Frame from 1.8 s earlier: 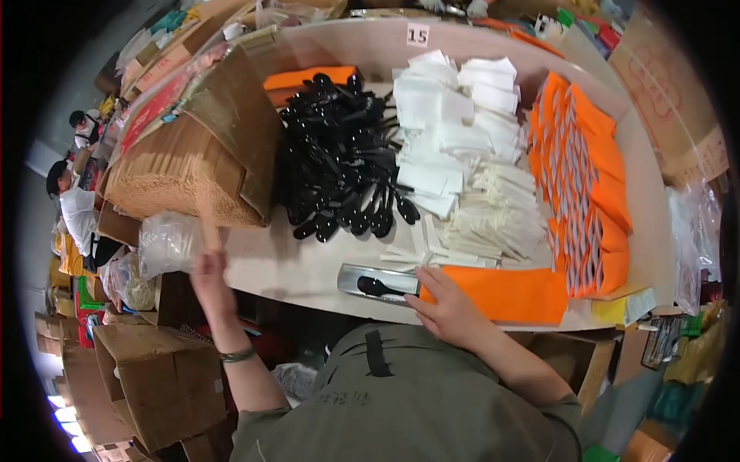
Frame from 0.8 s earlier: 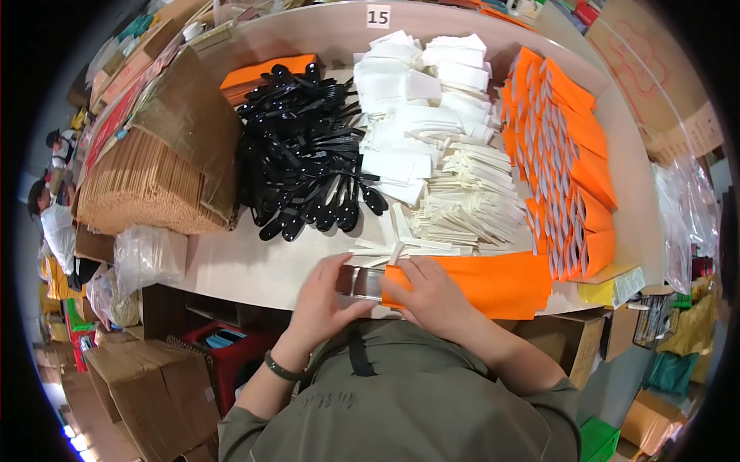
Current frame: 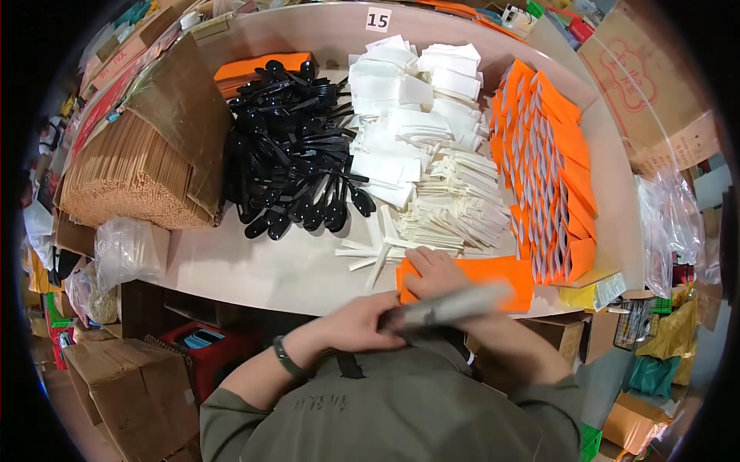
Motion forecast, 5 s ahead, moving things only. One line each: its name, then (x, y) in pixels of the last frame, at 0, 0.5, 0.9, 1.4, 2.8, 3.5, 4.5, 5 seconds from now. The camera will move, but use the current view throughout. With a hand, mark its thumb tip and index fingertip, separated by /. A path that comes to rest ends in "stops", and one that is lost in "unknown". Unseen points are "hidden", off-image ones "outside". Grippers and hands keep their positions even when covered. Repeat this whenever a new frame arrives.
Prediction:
shiny metal scoop: (445, 307) (357, 286) (337, 293) (337, 293) (337, 293) (337, 293) (348, 276) (451, 318)
orange paper sleeve: (472, 281) (465, 280) (451, 284) (451, 284) (451, 284) (451, 284) (459, 279) hidden
folded white napkin: hidden hidden hidden (394, 155) (345, 275) (345, 275) hidden hidden
left hand: (396, 340)/(401, 306) (318, 316)/(317, 282) (315, 278)/(311, 251) (323, 184)/(322, 179) (144, 152)/(143, 149) (265, 286)/(265, 285) (348, 284)/(338, 262) (406, 336)/(415, 308)
right hand: (406, 305)/(416, 288) (399, 280)/(408, 284) (395, 245)/(405, 243) (388, 175)/(392, 173) (359, 305)/(349, 293) (384, 305)/(366, 291) (375, 293)/(365, 280) (412, 306)/(408, 277)

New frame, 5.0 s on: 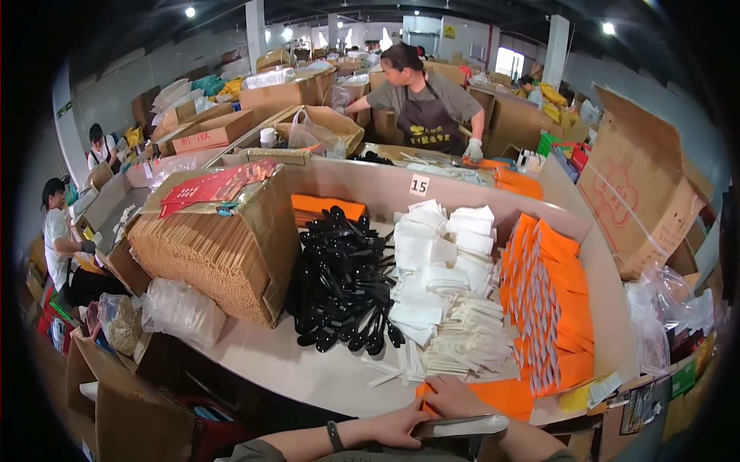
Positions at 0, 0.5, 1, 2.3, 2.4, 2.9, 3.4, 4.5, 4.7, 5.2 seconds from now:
shiny metal scoop: (460, 426) (388, 396) (364, 391) (364, 391) (364, 391) (364, 391) (364, 391) (364, 391) (361, 396) (443, 404)
orange paper sleeve: (483, 397) (478, 401) (468, 403) (468, 403) (468, 403) (468, 403) (468, 403) (461, 404) (460, 403) hidden
black plastic spoon: hidden hidden hidden (354, 376) (352, 382) (362, 391) (362, 391) hidden hidden hidden
folded white napkin: hidden hidden hidden (361, 396) (375, 391) (375, 391) (375, 391) hidden hidden hidden
left hand: (420, 439)/(430, 419) (357, 415)/(362, 388) (333, 362)/(332, 347) (346, 381)/(347, 372) (347, 386)/(348, 378) (249, 264)/(246, 258) (221, 245)/(219, 240) (395, 414)/(392, 383) (354, 398)/(359, 371) (406, 435)/(420, 412)
right hand: (428, 419)/(427, 395) (423, 394)/(427, 395) (389, 375)/(390, 368) (370, 400)/(373, 394) (388, 398)/(390, 388) (391, 414)/(386, 399) (396, 419)/(391, 404) (396, 414)/(398, 396) (382, 408)/(382, 396) (443, 418)/(444, 401)

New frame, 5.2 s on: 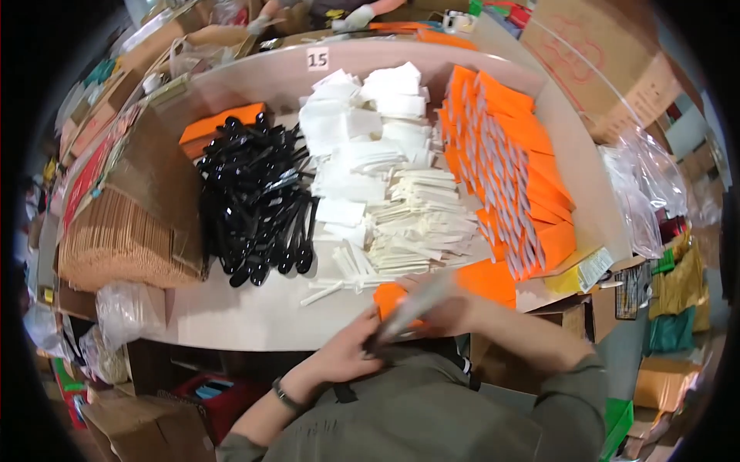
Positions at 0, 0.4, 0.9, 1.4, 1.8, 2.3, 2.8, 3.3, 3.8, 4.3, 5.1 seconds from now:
shiny metal scoop: (409, 312) (337, 304) (328, 317) (328, 317) (328, 317) (328, 317) (328, 317) (328, 317) (328, 317) (328, 317) (339, 317)
orange paper sleeve: (460, 289) (449, 294) (440, 300) stops
black plastic spoon: hidden hidden hidden hidden hidden hidden (278, 275) (322, 326) (322, 326) (322, 326) hidden
pair of wooden chopsticks: hidden hidden hidden hidden hidden hidden hidden hidden (105, 232) (327, 310) hidden
folded white napkin: hidden hidden hidden (357, 186) (349, 222) (332, 313) (336, 310) (336, 310) (336, 310) (336, 310) hidden
left hand: (379, 359)/(385, 327) (315, 339)/(302, 316) (325, 326)/(313, 297) (253, 231)/(257, 215) (273, 226)/(278, 219) (279, 216)/(276, 202) (282, 285)/(286, 277) (119, 228)/(113, 220) (110, 277)/(117, 279) (290, 320)/(286, 314) (346, 327)/(336, 290)
right hand: (416, 326)/(411, 305) (379, 306)/(394, 307) (429, 258)/(429, 252) (360, 212)/(361, 210) (353, 218)/(359, 215) (346, 317)/(348, 312) (361, 322)/(355, 301) (358, 338)/(345, 323) (367, 333)/(360, 318) (375, 333)/(359, 316) (378, 336)/(371, 319)

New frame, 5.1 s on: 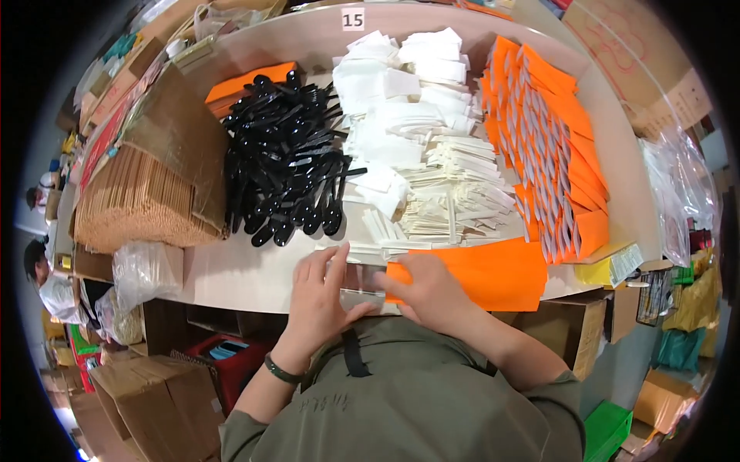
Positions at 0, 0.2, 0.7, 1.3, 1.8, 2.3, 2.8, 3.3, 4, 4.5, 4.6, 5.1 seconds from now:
shiny metal scoop: (363, 283) (362, 267) (464, 304) (355, 288) (334, 283) (334, 283) (334, 283) (334, 283) (334, 283) (334, 283) (334, 283) (353, 279)
orange paper sleeve: (467, 277) (508, 240) hidden hidden hidden hidden hidden hidden hidden hidden hidden hidden
orange paper sleeve: hidden hidden (480, 267) (460, 269) (462, 273) (462, 273) (462, 273) (462, 273) (462, 273) (462, 273) (453, 278) (460, 276)
black plastic spoon: hidden hidden hidden hidden hidden hidden (303, 247) (338, 282) (338, 282) (338, 282) (342, 295) hidden
folded white napkin: hidden hidden hidden hidden hidden (365, 205) (332, 280) (356, 274) (356, 274) (356, 274) hidden hidden
left hand: (368, 294)/(362, 254) (339, 278)/(333, 258) (415, 342)/(414, 311) (344, 312)/(341, 271) (280, 259)/(276, 246) (315, 184)/(314, 177) (300, 256)/(299, 251) (261, 224)/(256, 219) (132, 223)/(130, 208) (291, 283)/(290, 279) (325, 283)/(319, 275) (358, 293)/(344, 255)
right hand: (401, 306)/(395, 288) (408, 265)/(411, 253) (417, 297)/(419, 275) (381, 284)/(389, 281) (420, 187)/(421, 177) (378, 205)/(383, 206) (352, 289)/(355, 277) (392, 298)/(379, 276) (402, 295)/(385, 281) (389, 300)/(372, 284) (380, 306)/(366, 286) (383, 301)/(377, 285)

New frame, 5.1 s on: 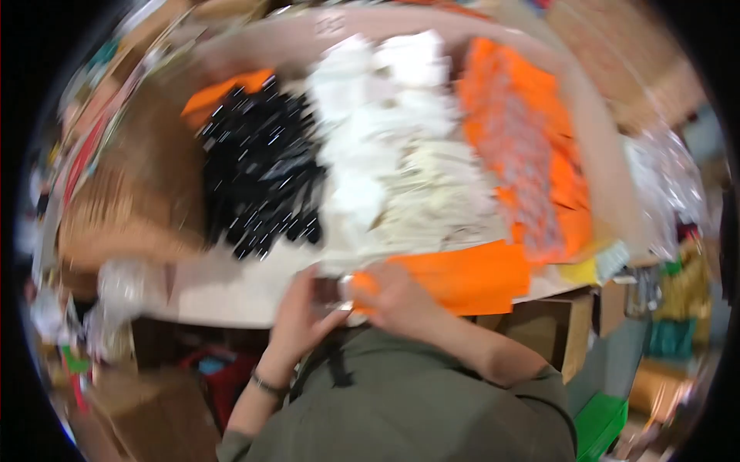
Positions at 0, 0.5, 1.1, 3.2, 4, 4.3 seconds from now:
shiny metal scoop: (333, 291) (350, 258) (346, 288) (324, 290) stops
orange paper sleeve: (439, 283) (581, 198) hidden hidden hidden hidden
orange paper sleeve: hidden (457, 276) (459, 272) (441, 285) stops
folded white napkin: hidden hidden hidden (323, 288) (339, 284) (339, 284)
left hand: (339, 304)/(323, 267) (342, 316)/(331, 295) (322, 324)/(311, 289) (316, 296)/(310, 292) (115, 212)/(108, 196) (265, 298)/(267, 295)
right hand: (364, 311)/(357, 295) (479, 234)/(482, 214) (386, 282)/(397, 280) (351, 300)/(340, 281) (378, 310)/(361, 292) (376, 308)/(358, 295)

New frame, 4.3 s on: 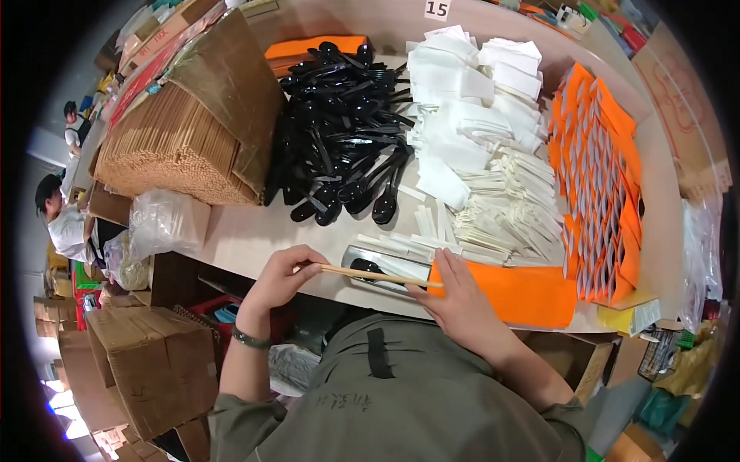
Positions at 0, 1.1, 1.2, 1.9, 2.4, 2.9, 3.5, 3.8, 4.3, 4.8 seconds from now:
shiny metal scoop: (387, 271) (385, 202) (380, 218) (385, 258) (498, 279) (466, 248) (386, 294) (375, 278) stops
orange paper sleeve: (504, 293) (649, 227) (653, 226) (615, 110) hidden hidden hidden hidden hidden hidden
orange paper sleeve: hidden (518, 296) (518, 296) (518, 296) (461, 256) (506, 283) (505, 286) (490, 285) stops
folded white napkin: hidden hidden hidden hidden hidden hidden (440, 182) (440, 182) (439, 174) (422, 205)
left hand: (318, 267)/(320, 265) (348, 238)/(331, 221) (352, 260)/(336, 246) (371, 295)/(351, 279) (460, 319)/(452, 298) (428, 302)/(420, 287) (346, 314)/(347, 277) (398, 239)/(410, 210) (428, 177)/(425, 165) (374, 207)/(374, 175)
right hand: (430, 304)/(416, 287) (572, 225)/(601, 218) (600, 226)/(622, 196) (576, 113)/(589, 111) (465, 298)/(478, 261) (450, 292)/(471, 272) (437, 283)/(442, 289) (472, 244)/(484, 248) (451, 247)/(454, 243) (500, 227)/(500, 220)

